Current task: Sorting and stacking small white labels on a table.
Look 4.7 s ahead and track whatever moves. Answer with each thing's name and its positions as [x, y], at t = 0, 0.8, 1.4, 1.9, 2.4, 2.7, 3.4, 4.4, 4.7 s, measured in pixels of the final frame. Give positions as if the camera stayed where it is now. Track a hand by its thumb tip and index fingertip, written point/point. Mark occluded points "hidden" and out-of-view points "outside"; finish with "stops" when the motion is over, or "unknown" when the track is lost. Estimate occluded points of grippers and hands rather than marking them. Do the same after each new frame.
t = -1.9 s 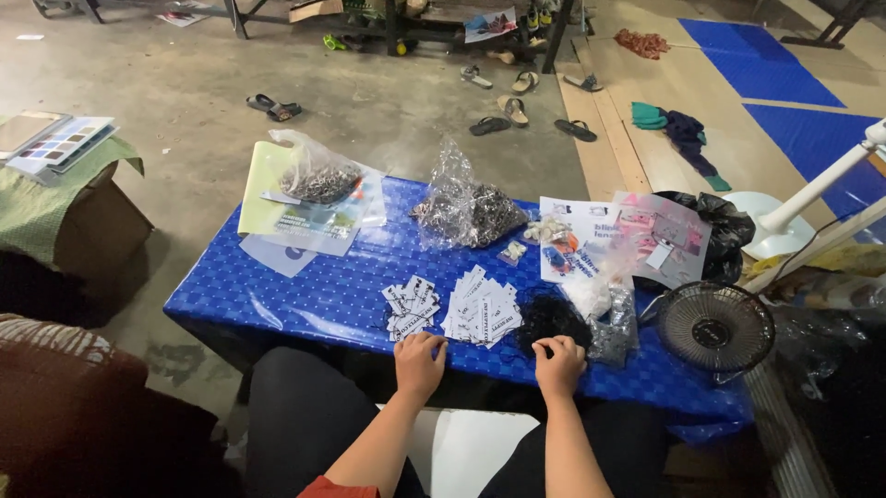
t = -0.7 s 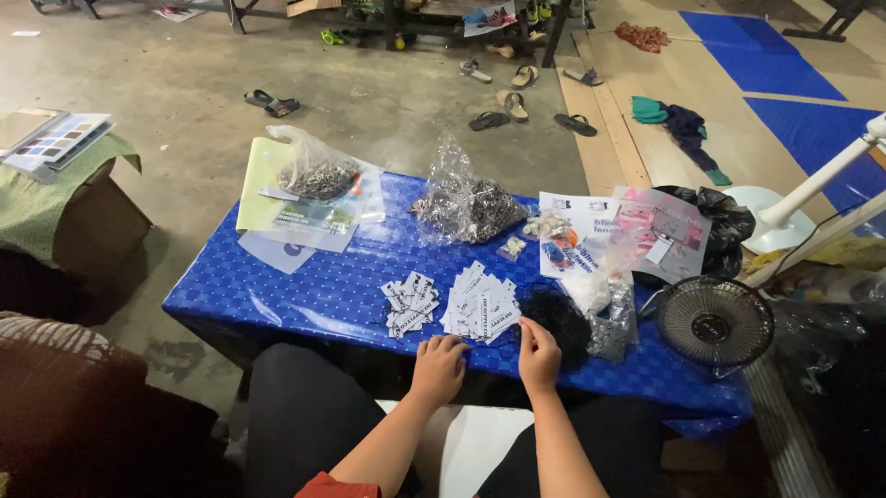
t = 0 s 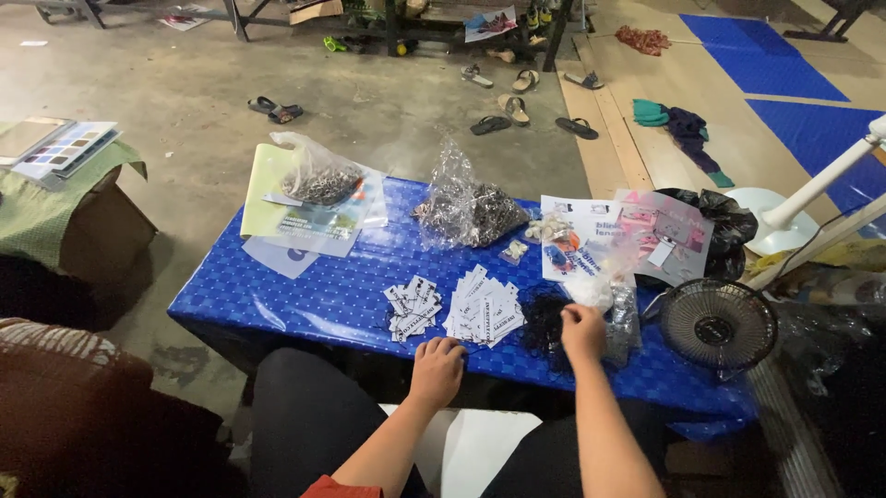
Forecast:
thin black string: [559, 318] [574, 292] [497, 342] [488, 343] [477, 352] [477, 352] [482, 352] [499, 352] [484, 354]
left hand: [461, 363]/[465, 355] [470, 359]/[477, 343] [482, 350]/[487, 351] [452, 344]/[454, 343] [443, 359]/[447, 346] [442, 358]/[445, 348] [444, 356]/[447, 353] [459, 363]/[467, 352] [458, 364]/[465, 358]
right hand: [564, 312]/[567, 311] [583, 269]/[574, 265] [517, 334]/[508, 333] [525, 345]/[522, 345] [510, 358]/[505, 349] [508, 357]/[505, 352] [518, 356]/[519, 359] [537, 351]/[533, 343] [504, 359]/[502, 357]

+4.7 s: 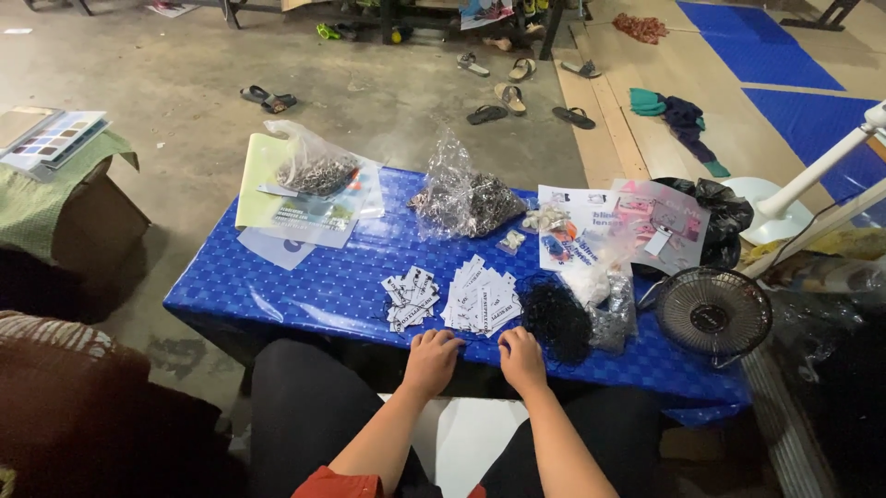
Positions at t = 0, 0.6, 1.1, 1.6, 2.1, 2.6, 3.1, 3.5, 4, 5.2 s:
thin black string: [482, 342] [492, 342] hidden hidden hidden hidden [505, 337] [525, 334] [539, 332] [531, 330]
left hand: [455, 352]/[462, 346] [451, 347]/[450, 344] [471, 356]/[481, 344] [472, 354]/[476, 350] [472, 342]/[471, 341] [485, 342]/[488, 339] [481, 343]/[485, 341] [482, 345]/[489, 337] [493, 334]/[490, 322] [464, 364]/[462, 330]
right hand: [501, 347]/[499, 345] [537, 343]/[538, 344] [491, 351]/[488, 346] [486, 352]/[489, 349] [494, 343]/[496, 341] [495, 343]/[498, 337] [519, 332]/[512, 329] [546, 328]/[544, 320] [562, 327]/[558, 314] [545, 326]/[549, 324]

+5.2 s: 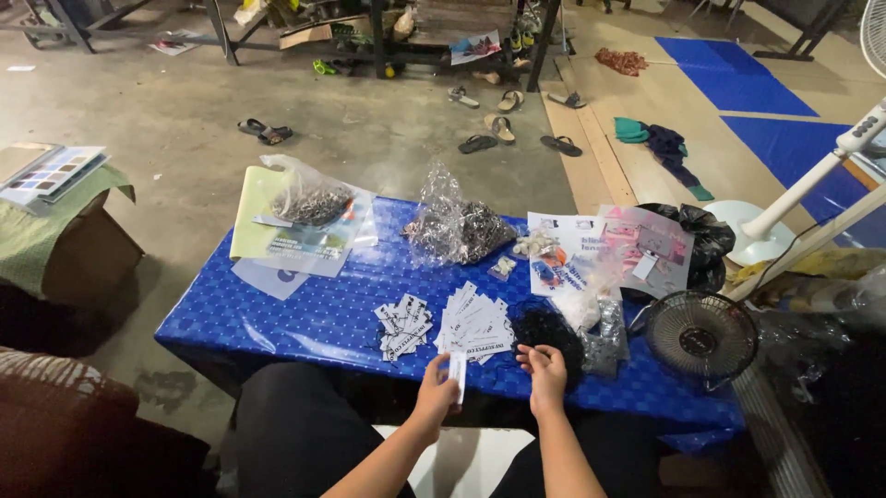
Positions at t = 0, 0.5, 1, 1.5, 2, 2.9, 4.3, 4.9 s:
white printed label: [457, 375] [438, 390] [443, 393] [444, 398] [445, 387] [474, 360] [472, 377] [484, 376]
thin black string: [518, 354] [517, 358] [518, 356] [533, 289] [519, 299] [481, 331] [475, 343] [481, 346]
left hand: [451, 391]/[449, 356] [440, 409]/[434, 377] [445, 407]/[435, 373] [448, 417]/[435, 369] [445, 382]/[437, 361] [473, 348]/[483, 328] [472, 346]/[478, 347] [483, 346]/[482, 356]
right hand: [532, 350]/[536, 348] [521, 352]/[517, 355] [519, 351]/[516, 352] [551, 262]/[546, 264] [522, 278]/[520, 282] [480, 330]/[481, 333] [475, 342]/[482, 350] [478, 341]/[486, 355]

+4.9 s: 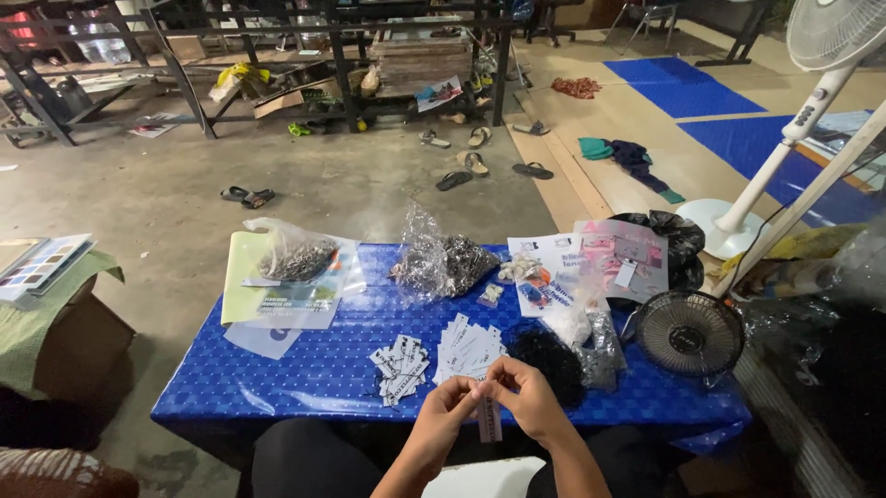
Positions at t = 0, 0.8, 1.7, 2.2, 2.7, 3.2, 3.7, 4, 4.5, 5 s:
white printed label: [489, 415] [512, 422] [504, 409] [521, 386] [508, 379] [509, 365] [490, 453] [499, 454] [511, 375] [502, 361]
thin black string: [482, 385] [478, 381] [466, 391] [480, 395] [481, 401] [482, 409] [483, 417] [484, 413] [486, 405] [490, 405]
left hand: [483, 384]/[484, 394] [454, 376]/[450, 389] [437, 404]/[438, 412] [452, 412]/[450, 419] [511, 468]/[506, 469] [514, 466]/[509, 466] [490, 416]/[484, 416] [476, 414]/[472, 417] stops
right hand: [478, 380]/[488, 392] [499, 375]/[508, 381] [496, 375]/[497, 370] [522, 353]/[518, 355] [510, 380]/[505, 341] [510, 376]/[505, 357] [499, 436]/[498, 435] [497, 432]/[510, 430] [499, 393]/[516, 393] [506, 372]/[514, 372]

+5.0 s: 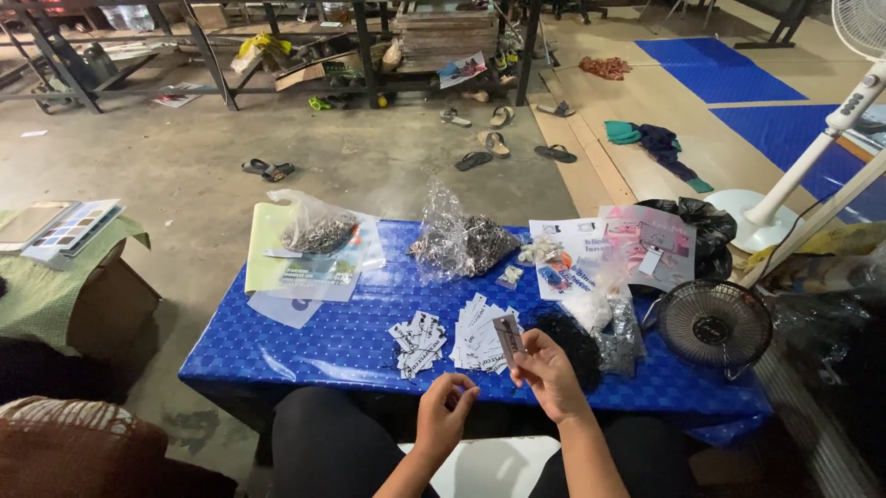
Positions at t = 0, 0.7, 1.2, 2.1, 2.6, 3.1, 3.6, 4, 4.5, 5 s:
white printed label: [509, 342] [501, 337] [488, 356] [470, 369] [424, 342] hidden hidden hidden hidden hidden
thin black string: [496, 385] [480, 375] [472, 388] [471, 390] hidden hidden hidden hidden hidden hidden
left hand: [476, 389]/[472, 393] [464, 374]/[462, 381] [458, 391]/[457, 395] [474, 387]/[478, 385] [424, 357]/[418, 354] [479, 384]/[492, 357] [466, 383]/[473, 371] [471, 375]/[470, 369] [494, 395]/[495, 382] [479, 386]/[477, 388]
right hand: [514, 353]/[521, 354] [502, 353]/[500, 344] [487, 367]/[487, 355] [471, 382]/[468, 377] [496, 384]/[489, 380] [520, 386]/[514, 373] [518, 383]/[517, 377] [522, 382]/[521, 381] [505, 387]/[502, 385] [504, 389]/[500, 388]

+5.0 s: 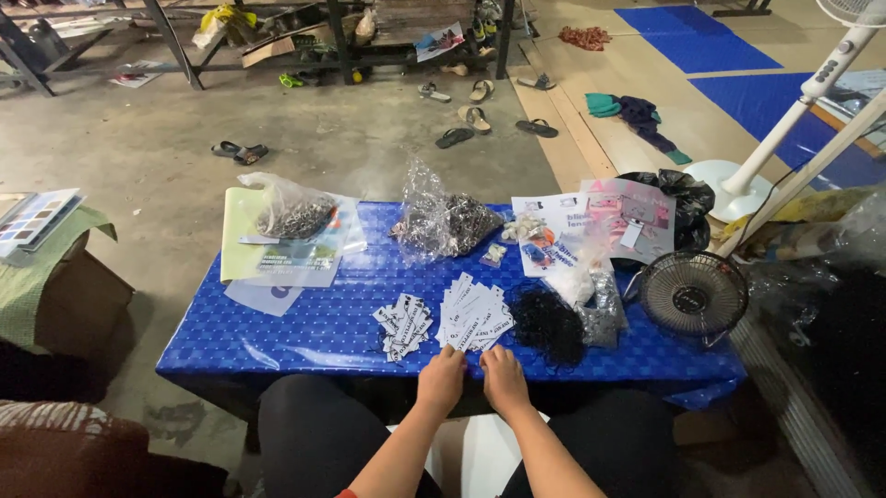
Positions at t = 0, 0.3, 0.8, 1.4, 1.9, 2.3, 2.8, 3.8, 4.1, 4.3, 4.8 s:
left hand: [461, 364]/[460, 366] [432, 354]/[432, 357] [432, 360]/[426, 362] [464, 367]/[470, 351] [435, 354]/[438, 352] [431, 357]/[434, 355] [434, 363]/[442, 349] [459, 365]/[461, 348] [446, 348]/[447, 345] [443, 353]/[430, 333] [452, 358]/[459, 348]
right hand: [486, 366]/[483, 365] [497, 364]/[489, 363] [522, 358]/[521, 359] [464, 360]/[458, 359] [512, 346]/[509, 344] [517, 354]/[513, 351] [511, 360]/[508, 355] [510, 357]/[505, 354] [506, 350]/[499, 347] stops

